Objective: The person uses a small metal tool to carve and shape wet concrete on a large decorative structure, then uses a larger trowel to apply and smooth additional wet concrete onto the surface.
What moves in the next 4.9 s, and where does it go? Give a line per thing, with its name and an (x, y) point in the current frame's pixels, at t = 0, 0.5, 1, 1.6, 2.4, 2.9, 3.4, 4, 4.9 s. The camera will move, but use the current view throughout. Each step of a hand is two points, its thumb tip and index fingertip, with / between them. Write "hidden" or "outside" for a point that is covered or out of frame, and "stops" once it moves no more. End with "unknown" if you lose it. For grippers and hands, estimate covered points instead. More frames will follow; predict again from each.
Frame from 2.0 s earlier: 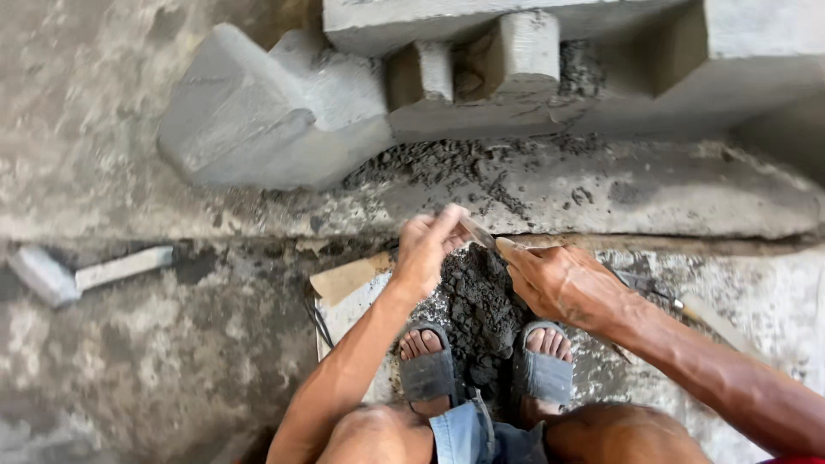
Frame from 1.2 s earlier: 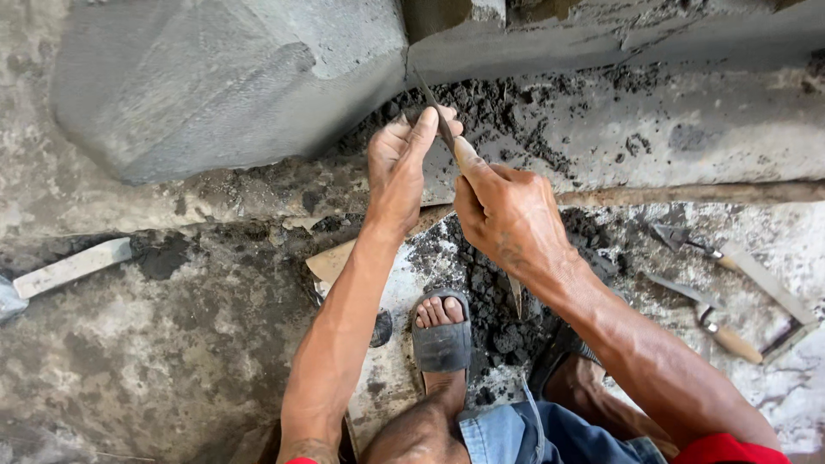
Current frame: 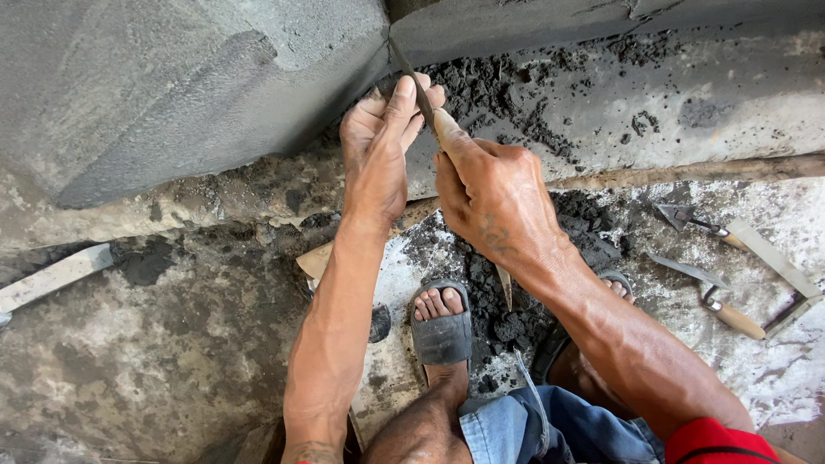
small metal carving knife: (425, 106) (427, 109) (438, 95) (454, 100) (471, 100) (479, 103) (485, 107) (489, 105) (491, 94)
small dark lump of concrete: (387, 86) (385, 83) (388, 82) (406, 78) (429, 78) (438, 82) (445, 83) (453, 85) (158, 127)
left hand: (408, 84)/(426, 80) (408, 82)/(428, 74) (419, 77)/(440, 64) (439, 74)/(459, 66) (460, 71)/(475, 70) (471, 74)/(481, 79) (477, 77)/(485, 82) (480, 76)/(491, 82) (419, 152)/(426, 160)
right hand: (444, 158)/(431, 94) (443, 153)/(433, 95) (448, 146)/(443, 89) (463, 146)/(466, 100) (481, 140)/(477, 104) (490, 139)/(480, 106) (494, 137)/(481, 104) (498, 137)/(490, 104) (514, 128)/(522, 95)

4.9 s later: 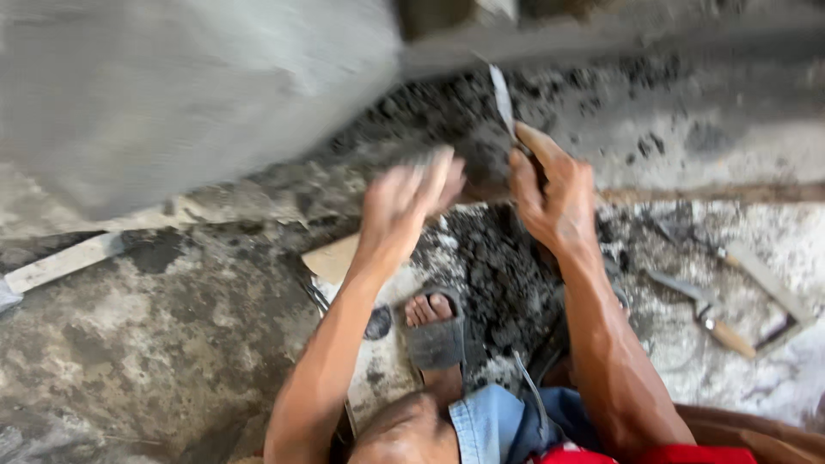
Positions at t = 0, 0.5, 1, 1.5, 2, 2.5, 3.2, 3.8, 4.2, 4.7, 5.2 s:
small metal carving knife: (508, 116) (513, 131) (518, 146) (523, 159) (493, 149) (457, 112) (457, 102) (479, 99) (488, 101) (495, 100) (502, 101)
small dark lump of concrete: (185, 131) (37, 145) (20, 133) (226, 128) (439, 123) (426, 113) (422, 99) (447, 93) (458, 91) (468, 89) (474, 90)
left hand: (435, 170)/(440, 174) (35, 128)/(32, 125) (19, 109)/(17, 113) (335, 227)/(337, 228) (462, 130)/(469, 143) (453, 118)/(466, 112) (452, 101)/(465, 91) (474, 90)/(488, 89) (486, 88)/(496, 92) (496, 92)/(499, 110) (502, 90)/(500, 119)
right hand: (528, 150)/(538, 119) (544, 163)/(545, 167) (457, 267)/(463, 259) (525, 201)/(525, 172) (506, 201)/(495, 168) (474, 160)/(470, 115) (465, 149)/(469, 96) (479, 138)/(491, 89) (490, 135)/(496, 93) (497, 134)/(500, 99) (505, 133)/(507, 97)

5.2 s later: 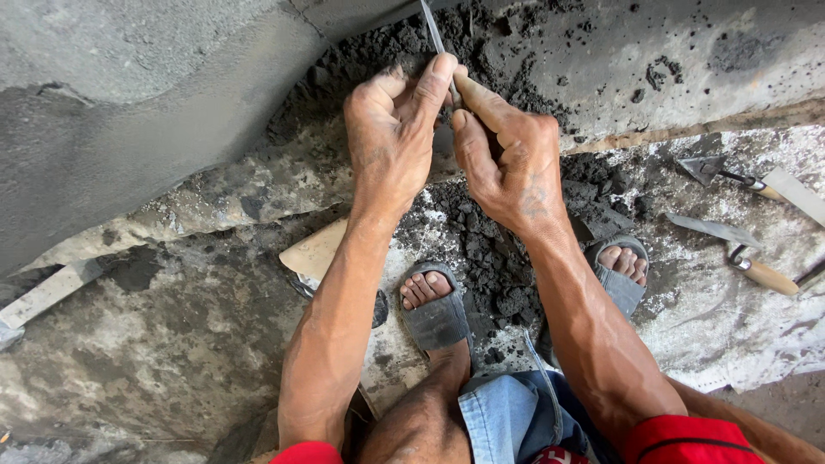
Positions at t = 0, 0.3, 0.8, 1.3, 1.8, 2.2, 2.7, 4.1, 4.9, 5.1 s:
small metal carving knife: (449, 75) (458, 75) (470, 68) (482, 60) (493, 48) (505, 46) (522, 87) (532, 120) (518, 61) (520, 57)
small dark lump of concrete: (410, 66) (419, 65) (431, 61) hidden hidden hidden (474, 66) (476, 54) (477, 52) (482, 47)
left hand: (444, 61)/(452, 97) (456, 60)/(461, 104) (465, 57)/(479, 79) (478, 53)/(494, 72) (488, 42)/(507, 45) (501, 48)/(515, 51) (511, 71)/(515, 81) (514, 73)/(516, 93) (516, 57)/(521, 65) (519, 54)/(525, 63)
right hand: (459, 116)/(456, 66) (468, 112)/(467, 65) (478, 109)/(477, 56) (494, 105)/(489, 46) (511, 89)/(499, 30) (530, 86)/(514, 44) (541, 140)/(531, 98) (530, 180)/(543, 127) (510, 127)/(532, 60) (512, 120)/(531, 58)

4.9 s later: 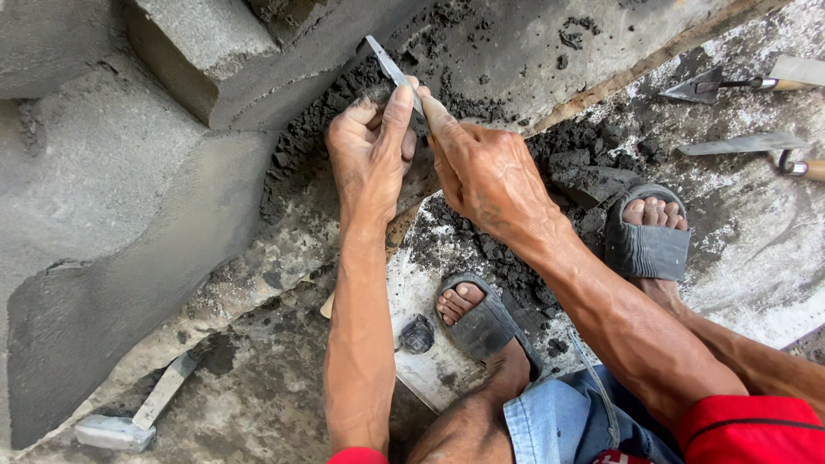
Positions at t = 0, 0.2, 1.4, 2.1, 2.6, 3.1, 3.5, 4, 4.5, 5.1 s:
small metal carving knife: (410, 93) (410, 89) (427, 211) (599, 158) (668, 138) (683, 202) stops
long narrow trowel with wooden handle: (782, 159) (782, 159) (782, 159) (782, 159) (782, 159) (782, 159) (763, 154) (770, 158) (821, 92) outside
left hand: (406, 91)/(422, 90) (408, 87)/(425, 87) (394, 239)/(392, 255) (423, 346)/(393, 322) (421, 286)/(395, 252) (438, 287)/(421, 245) (401, 350)/(380, 321) (349, 408)/(341, 375) outside outside/(406, 425)
right hand: (435, 144)/(423, 86) (434, 138)/(423, 84) (434, 217)/(426, 190) (655, 167)/(667, 176) (704, 151)/(712, 155) (773, 137)/(782, 145) (795, 126)/(814, 143) outside outside (804, 39)/(758, 24)

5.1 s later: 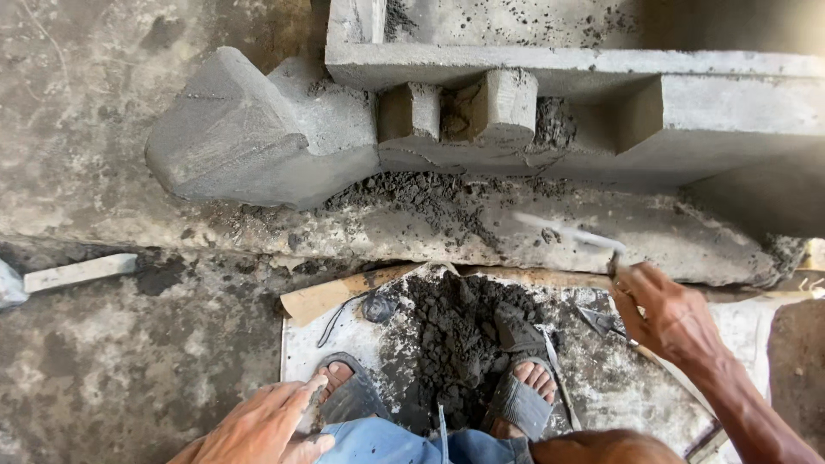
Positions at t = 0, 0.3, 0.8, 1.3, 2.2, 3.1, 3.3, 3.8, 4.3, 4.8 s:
long narrow trowel with wooden handle: (608, 251) (607, 134) (593, 129) (593, 131) (595, 132) (573, 154) (564, 161) (570, 167) (546, 156) (550, 156)
left hand: (328, 434)/(324, 371) (336, 440)/(330, 378) (323, 427)/(326, 382) (307, 427)/(326, 384) (309, 420)/(325, 388) (306, 423)/(319, 393) (299, 430)/(316, 393) (302, 430)/(322, 392) (305, 431)/(327, 389) (316, 437)/(326, 390)
right hand: (627, 281)/(615, 266) (610, 178)/(625, 197) (589, 161)/(608, 180) (589, 162)/(609, 184) (589, 161)/(606, 182) (567, 180)/(581, 191) (561, 186)/(573, 197) (565, 196)/(580, 210) (541, 180)/(553, 193) (543, 184)/(558, 200)

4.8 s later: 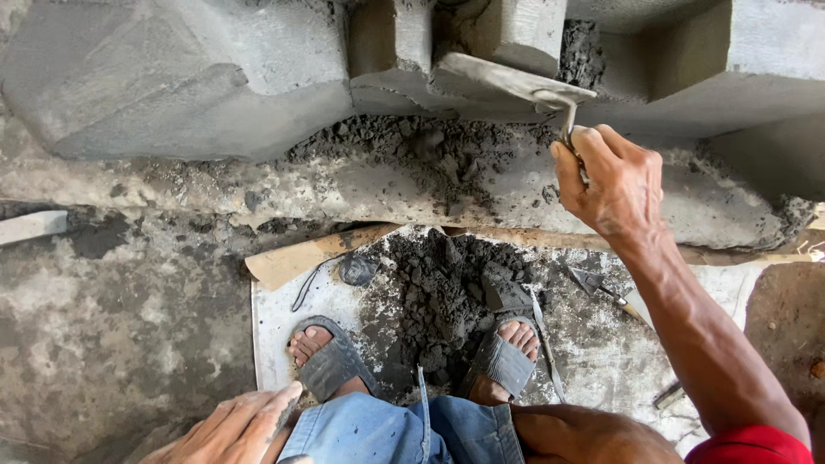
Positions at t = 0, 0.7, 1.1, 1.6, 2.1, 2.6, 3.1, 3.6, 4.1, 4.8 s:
long narrow trowel with wooden handle: (563, 103) (520, 95) (535, 91) (503, 90) (505, 77) (495, 84) (501, 85) (537, 101) (542, 100) (579, 106)
left hand: (292, 438)/(301, 384) (269, 430)/(296, 385) (288, 461)/(292, 396) (272, 451)/(290, 393) (262, 459)/(284, 406) (260, 453)/(286, 399) (277, 462)/(294, 394) outside/(295, 396) (279, 444)/(299, 389) (288, 448)/(299, 392)
right hand: (556, 142)/(572, 162) (515, 130)/(536, 145) (530, 133)/(550, 150) (501, 125)/(522, 142) (503, 122)/(529, 139) (495, 123)/(520, 135) (499, 126)/(524, 136) (536, 143)/(565, 149) (534, 139)/(559, 143) (569, 146)/(594, 155)

